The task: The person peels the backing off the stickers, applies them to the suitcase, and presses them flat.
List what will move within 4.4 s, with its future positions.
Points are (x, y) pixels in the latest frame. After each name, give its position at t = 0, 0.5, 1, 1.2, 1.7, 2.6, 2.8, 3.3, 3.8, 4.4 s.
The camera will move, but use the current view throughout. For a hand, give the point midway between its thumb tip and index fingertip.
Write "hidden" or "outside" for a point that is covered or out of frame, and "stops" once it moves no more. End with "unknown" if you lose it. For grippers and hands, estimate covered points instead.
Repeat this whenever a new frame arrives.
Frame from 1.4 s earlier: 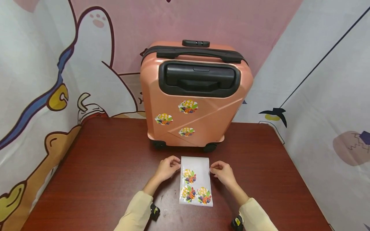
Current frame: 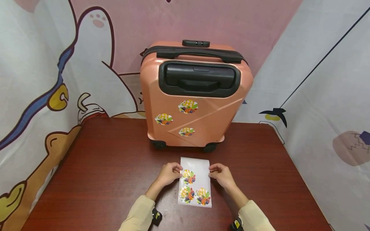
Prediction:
colorful fruit sticker: (188, 176) (188, 175) (189, 174) (190, 175) (189, 174) (189, 174) (189, 174) (190, 175) (191, 171) (194, 166)
right hand: (213, 172) (214, 169) (214, 166) (210, 166) (201, 168) (198, 170) (198, 171) (199, 171) (201, 170) (203, 166)

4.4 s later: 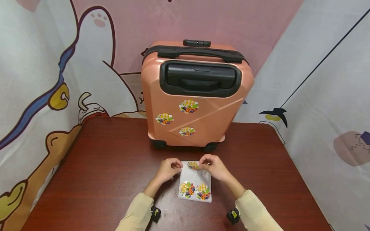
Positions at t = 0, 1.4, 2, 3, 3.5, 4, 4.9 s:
colorful fruit sticker: (194, 166) (197, 148) (201, 136) (205, 125) stops
left hand: (185, 169) (195, 147) (199, 136) (204, 125) (203, 125) (202, 125) (201, 128)
right hand: (203, 166) (207, 148) (212, 136) (215, 125) (214, 124) (215, 124) (220, 125)

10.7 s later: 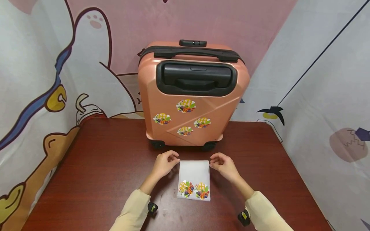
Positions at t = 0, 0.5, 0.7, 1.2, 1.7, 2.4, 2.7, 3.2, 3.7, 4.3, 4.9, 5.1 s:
colorful fruit sticker: (186, 188) (186, 188) (186, 188) (187, 189) (186, 189) (186, 182) (185, 180) (185, 177) (186, 178) (185, 179) stops
left hand: (183, 158) (182, 171) (184, 175) (185, 182) (185, 183) (185, 175) (185, 174) (184, 172) (185, 172) (184, 173) stops
right hand: (215, 163) (213, 172) (212, 173) (210, 174) (211, 181) (210, 178) (210, 176) (203, 172) (196, 175) (196, 177) (196, 179) (196, 180)

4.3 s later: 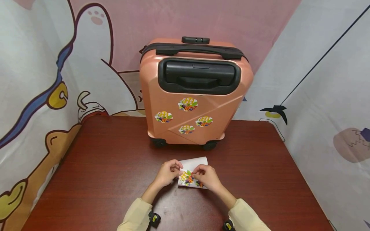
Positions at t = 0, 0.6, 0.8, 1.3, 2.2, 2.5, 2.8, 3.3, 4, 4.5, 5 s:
colorful fruit sticker: (187, 178) (186, 179) (187, 180) (188, 183) (190, 184) (191, 182) (191, 178) (196, 164) (203, 146) (205, 138) (205, 134)
left hand: (186, 172) (185, 172) (185, 174) (185, 177) (184, 179) (184, 177) (191, 172) (194, 161) (203, 143) (205, 137) (205, 133)
right hand: (197, 176) (197, 178) (197, 179) (198, 181) (200, 182) (201, 179) (202, 174) (206, 163) (213, 147) (215, 138) (214, 135)

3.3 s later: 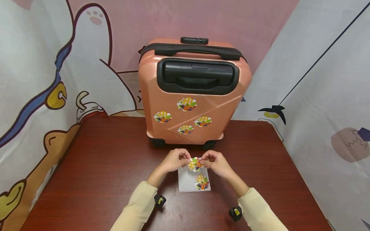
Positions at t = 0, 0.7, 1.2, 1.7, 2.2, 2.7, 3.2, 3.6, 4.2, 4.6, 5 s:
colorful fruit sticker: (195, 164) (202, 146) (204, 138) (204, 134) stops
left hand: (194, 161) (202, 143) (204, 137) (204, 133) (203, 132) (203, 132) (203, 132) (201, 133) stops
right hand: (205, 163) (212, 146) (214, 138) (213, 135) (213, 133) (213, 132) (215, 132) (216, 133) (212, 134) (209, 131) (208, 133)

